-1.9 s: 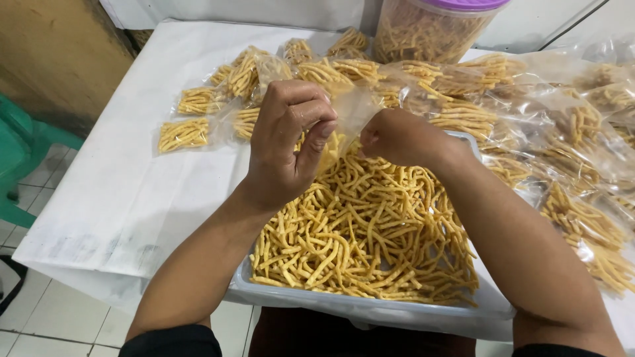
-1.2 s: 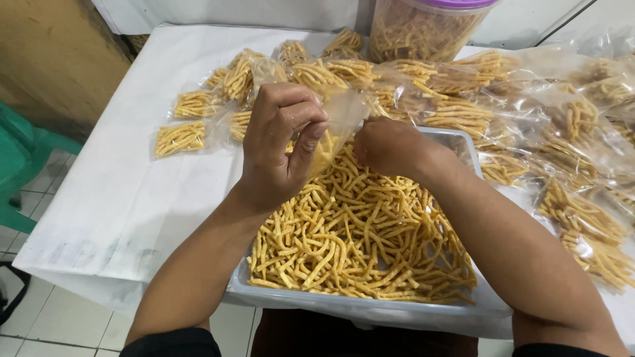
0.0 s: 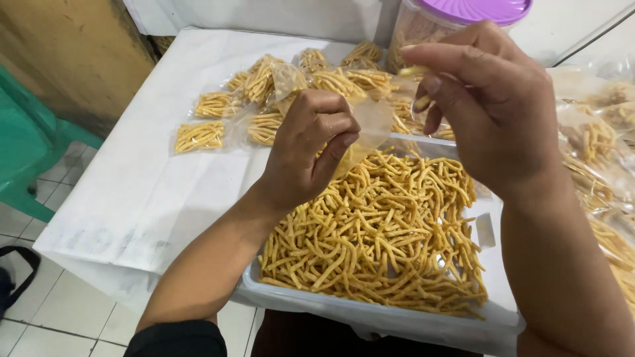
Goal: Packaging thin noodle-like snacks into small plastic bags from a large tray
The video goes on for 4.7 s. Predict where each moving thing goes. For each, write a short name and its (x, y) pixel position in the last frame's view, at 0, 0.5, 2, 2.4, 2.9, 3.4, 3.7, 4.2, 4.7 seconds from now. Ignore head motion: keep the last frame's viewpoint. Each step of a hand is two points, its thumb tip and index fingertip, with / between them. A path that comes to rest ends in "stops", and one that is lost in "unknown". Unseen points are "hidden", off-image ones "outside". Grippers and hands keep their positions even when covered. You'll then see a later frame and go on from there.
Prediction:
clear plastic bag of snack sticks: (359, 137) (354, 140) (398, 190) (392, 169) (335, 146) (377, 175) (371, 182) (368, 184) (343, 161)
small bunch of yellow snack sticks: (419, 85) (367, 95) hidden hidden hidden hidden hidden hidden hidden
left hand: (351, 133)/(355, 126) (346, 132)/(352, 124) (395, 214)/(405, 167) (391, 228)/(393, 208) (338, 197)/(338, 175) (340, 211)/(345, 188) (335, 218)/(339, 199) (338, 217)/(346, 189) (334, 205)/(337, 169)
right hand: (426, 76)/(407, 56) (375, 92)/(371, 81) (423, 163)/(435, 167) (446, 135)/(461, 120) (392, 237)/(387, 228) (522, 115)/(523, 110) (404, 149)/(398, 144) (392, 167)/(386, 177) (400, 151)/(400, 164)

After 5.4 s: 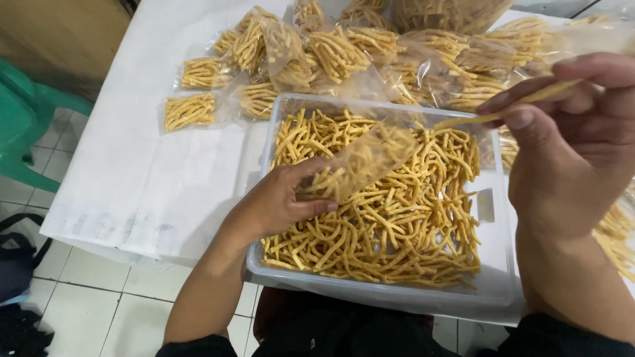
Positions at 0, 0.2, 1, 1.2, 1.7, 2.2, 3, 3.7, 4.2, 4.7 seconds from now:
clear plastic bag of snack sticks: (363, 163) (361, 163) (351, 160) (345, 155) (353, 162) (355, 160) (356, 158) (367, 164) (369, 162) (343, 179)
yellow snack stick: (504, 111) (401, 147) hidden hidden hidden hidden hidden hidden hidden hidden
yellow snack stick: hidden hidden hidden hidden hidden hidden (424, 198) (399, 158) (392, 157) hidden
right hand: (494, 109)/(543, 81) (415, 135)/(421, 127) (405, 168)/(400, 167) (384, 197)/(392, 201) (406, 214)/(407, 206) (387, 226)/(396, 223) (443, 203)/(433, 198) (430, 150)/(436, 131) (418, 151)/(423, 144) (357, 161)/(352, 154)

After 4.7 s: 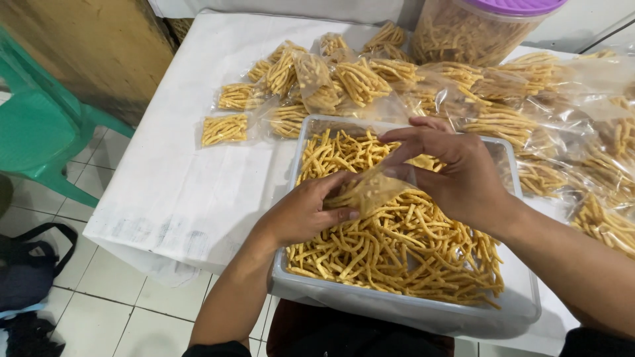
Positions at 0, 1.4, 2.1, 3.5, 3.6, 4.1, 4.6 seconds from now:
clear plastic bag of snack sticks: (372, 188) (374, 167) (375, 169) (369, 169) (371, 167) (377, 172) (361, 183)
yellow snack stick: hidden (469, 151) (442, 134) hidden hidden hidden hidden
right hand: (387, 170)/(383, 164) (524, 144)/(510, 135) (480, 106)/(488, 99) (400, 234)/(407, 231) (398, 237)/(402, 231) (505, 125)/(526, 100) (366, 160)/(372, 155)

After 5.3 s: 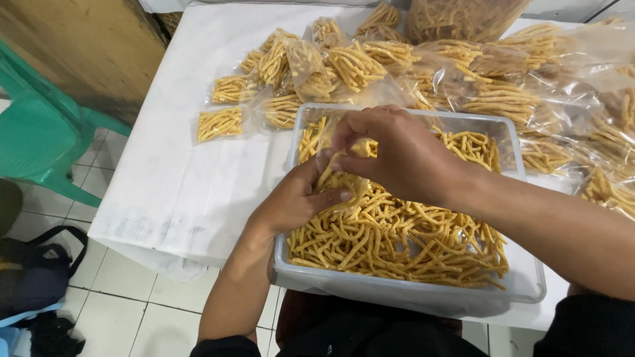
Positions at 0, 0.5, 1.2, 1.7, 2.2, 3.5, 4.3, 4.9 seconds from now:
clear plastic bag of snack sticks: (342, 169) (337, 168) (366, 141) (343, 133) (372, 156) (348, 167) (360, 153) (358, 146)
left hand: (352, 191)/(354, 162) (351, 194)/(350, 149) (355, 194)/(354, 165) (344, 182)/(343, 147) (356, 196)/(355, 162) (353, 193)/(352, 164) (355, 198)/(350, 153) (353, 190)/(347, 146)
right hand: (335, 163)/(337, 155) (330, 174)/(323, 165) (412, 137)/(417, 134) (386, 216)/(389, 217) (457, 78)/(479, 73) (375, 150)/(399, 164) (374, 219)/(384, 216) (375, 214)/(371, 215)

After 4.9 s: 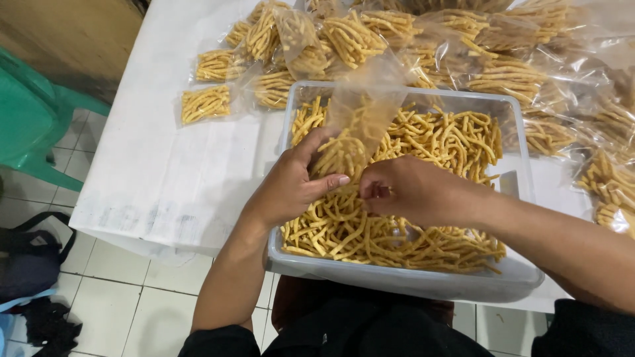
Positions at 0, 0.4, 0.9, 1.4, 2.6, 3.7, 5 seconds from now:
clear plastic bag of snack sticks: (354, 129) (365, 138) (347, 156) (341, 153) (351, 134) (356, 146) (325, 158)
yellow snack stick: hidden hidden hidden hidden (363, 232) (354, 141) hidden
left hand: (349, 177)/(342, 130) (352, 187)/(354, 146) (351, 187)/(354, 155) (348, 183)/(349, 149) (347, 179)/(344, 134) (345, 184)/(353, 149) (343, 180)/(345, 152)
right hand: (372, 202)/(367, 202) (548, 44)/(564, 34) (343, 139)/(351, 129) (346, 155)/(325, 138) (389, 219)/(382, 221) (386, 112)/(377, 116) (334, 173)/(335, 166)

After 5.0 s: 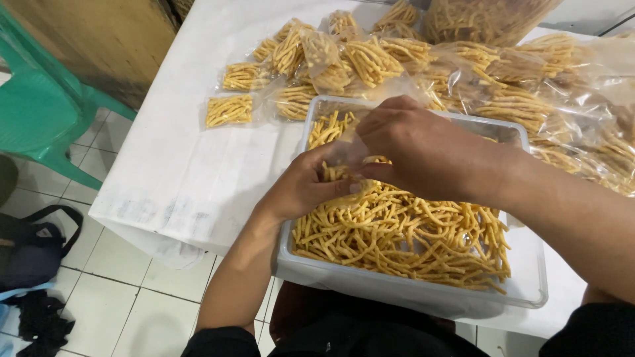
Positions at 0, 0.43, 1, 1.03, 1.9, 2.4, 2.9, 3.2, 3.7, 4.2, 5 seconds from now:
clear plastic bag of snack sticks: (345, 164) (355, 158) (357, 153) (357, 151) (343, 136) (346, 136) (346, 137) (339, 131) (347, 138) (377, 149) (361, 169)
yellow snack stick: hidden hidden hidden hidden hidden hidden hidden hidden (431, 142) (412, 143) hidden
left hand: (360, 186)/(362, 161) (361, 191)/(363, 164) (362, 190)/(360, 154) (362, 189)/(359, 158) (349, 174)/(345, 144) (348, 173)/(346, 140) (348, 170)/(346, 138) (344, 160)/(340, 132) (353, 172)/(345, 139) (364, 194)/(370, 144) (355, 162)/(371, 132)
right hand: (353, 177)/(355, 171) (363, 162)/(370, 153) (375, 152)/(381, 146) (377, 152)/(382, 147) (406, 179)/(404, 175) (433, 159)/(431, 160) (404, 192)/(406, 187) (397, 193)/(403, 191) (467, 132)/(452, 128) (441, 105)/(434, 109) (411, 147)/(411, 155)

